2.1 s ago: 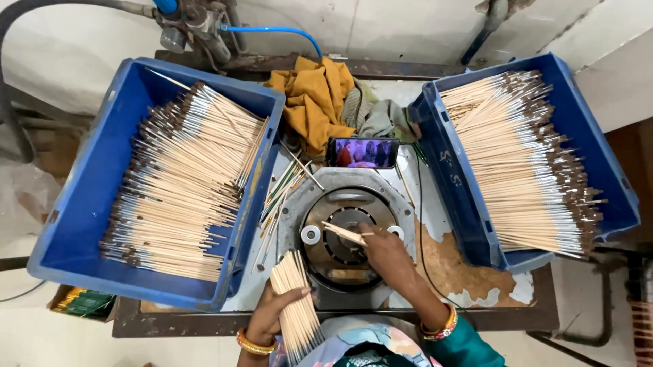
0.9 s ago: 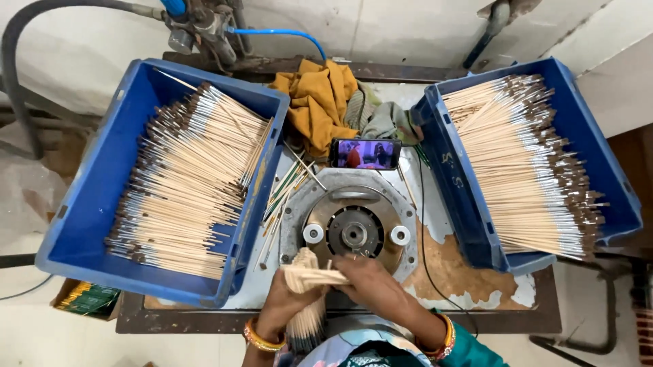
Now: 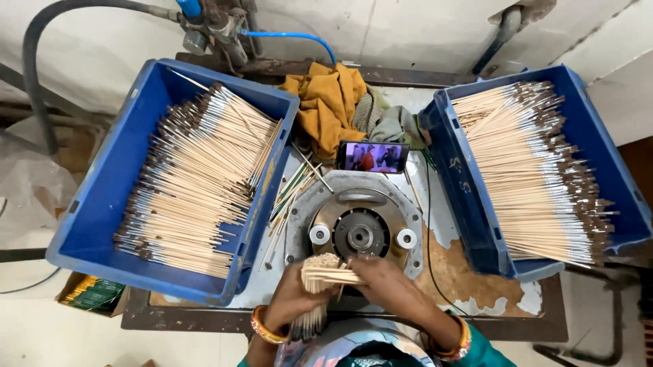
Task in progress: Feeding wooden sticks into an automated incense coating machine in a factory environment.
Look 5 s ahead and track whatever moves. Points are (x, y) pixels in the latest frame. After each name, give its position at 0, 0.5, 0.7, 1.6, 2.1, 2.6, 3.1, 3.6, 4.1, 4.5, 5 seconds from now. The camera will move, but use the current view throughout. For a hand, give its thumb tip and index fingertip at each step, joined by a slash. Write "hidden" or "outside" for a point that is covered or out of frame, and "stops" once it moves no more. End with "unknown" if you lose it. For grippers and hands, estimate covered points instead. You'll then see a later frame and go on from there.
thick bundle of wooden brush sticks: (313, 296) (299, 305) (307, 298) (306, 297) (302, 305) (309, 294) (304, 300) (309, 304) (309, 299) (302, 301) (308, 296)
small bunch of wooden brush sticks: (340, 276) (355, 240) (338, 266) (343, 259) (356, 239) (355, 260) (357, 239) (358, 239) (335, 279) (354, 239) (354, 265)
left hand: (333, 291)/(331, 267) (305, 286)/(304, 277) (325, 290)/(319, 269) (322, 285)/(317, 266) (313, 288)/(308, 271) (326, 280)/(321, 263) (312, 285)/(307, 272) (313, 279)/(310, 268) (331, 295)/(331, 270) (305, 282)/(309, 276) (326, 284)/(322, 259)
right hand: (355, 280)/(350, 262) (368, 245)/(363, 231) (343, 271)/(341, 255) (351, 266)/(346, 250) (373, 248)/(368, 232) (351, 279)/(353, 265) (364, 250)/(358, 235) (378, 246)/(372, 231) (349, 283)/(345, 267) (370, 246)/(366, 231) (357, 281)/(354, 265)

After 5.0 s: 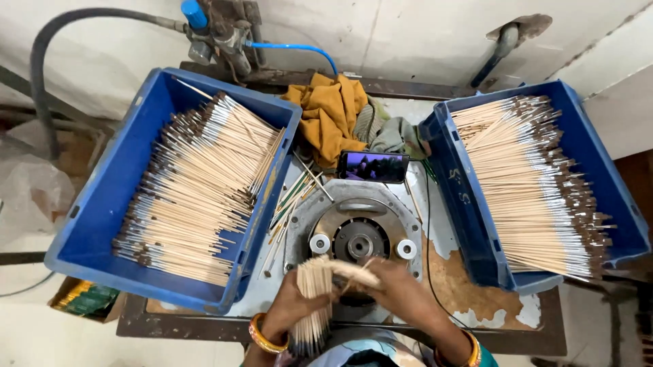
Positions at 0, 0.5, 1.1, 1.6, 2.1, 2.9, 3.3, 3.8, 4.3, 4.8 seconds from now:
thick bundle of wooden brush sticks: (311, 305) (308, 309) (308, 313) (316, 307) (306, 296) (310, 308) (302, 317) (309, 302) (309, 310) (301, 307)
small bunch of wooden brush sticks: (357, 274) (359, 248) (358, 249) (358, 276) (416, 252) (377, 268) (357, 251) (373, 243) (351, 268) (357, 242)
left hand: (329, 294)/(325, 268) (319, 298)/(313, 282) (312, 292)/(313, 284) (335, 295)/(330, 272) (317, 282)/(307, 265) (328, 296)/(322, 273) (310, 301)/(307, 287) (324, 288)/(315, 270) (327, 301)/(320, 277) (314, 301)/(308, 284)
right hand: (360, 290)/(357, 274) (367, 258)/(360, 244) (373, 257)/(368, 236) (358, 290)/(357, 270) (386, 260)/(387, 250) (373, 286)/(362, 263) (370, 255)/(363, 241) (380, 262)/(378, 245) (356, 274)/(353, 256) (375, 256)/(368, 234)

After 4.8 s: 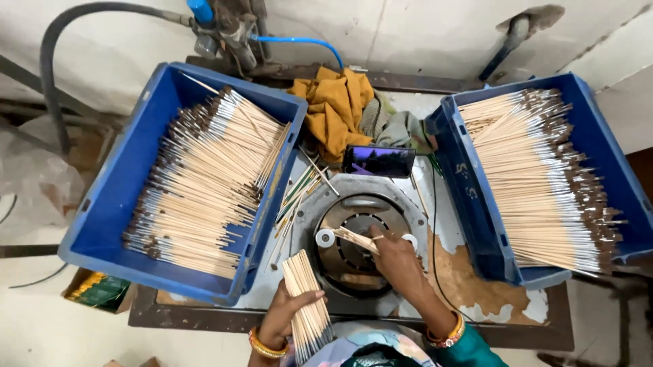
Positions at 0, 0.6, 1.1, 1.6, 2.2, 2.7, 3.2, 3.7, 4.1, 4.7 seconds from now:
small bunch of wooden brush sticks: (362, 241) (381, 237) (353, 267) (361, 245) (380, 241) (360, 263) (366, 245) (361, 246) (344, 282) (361, 249)
left hand: (320, 298)/(314, 283) (331, 287)/(324, 267) (333, 300)/(328, 278) (317, 296)/(317, 287) (333, 292)/(326, 275) (332, 300)/(326, 282) (326, 297)/(319, 283) (328, 298)/(321, 280) (332, 305)/(328, 288) (322, 298)/(317, 285)
right hand: (380, 254)/(374, 233) (379, 263)/(383, 243) (359, 275)/(355, 254) (378, 257)/(373, 234) (381, 262)/(381, 249) (366, 270)/(366, 252) (376, 254)/(376, 239) (376, 257)/(373, 236) (351, 285)/(352, 270) (378, 256)/(373, 235)

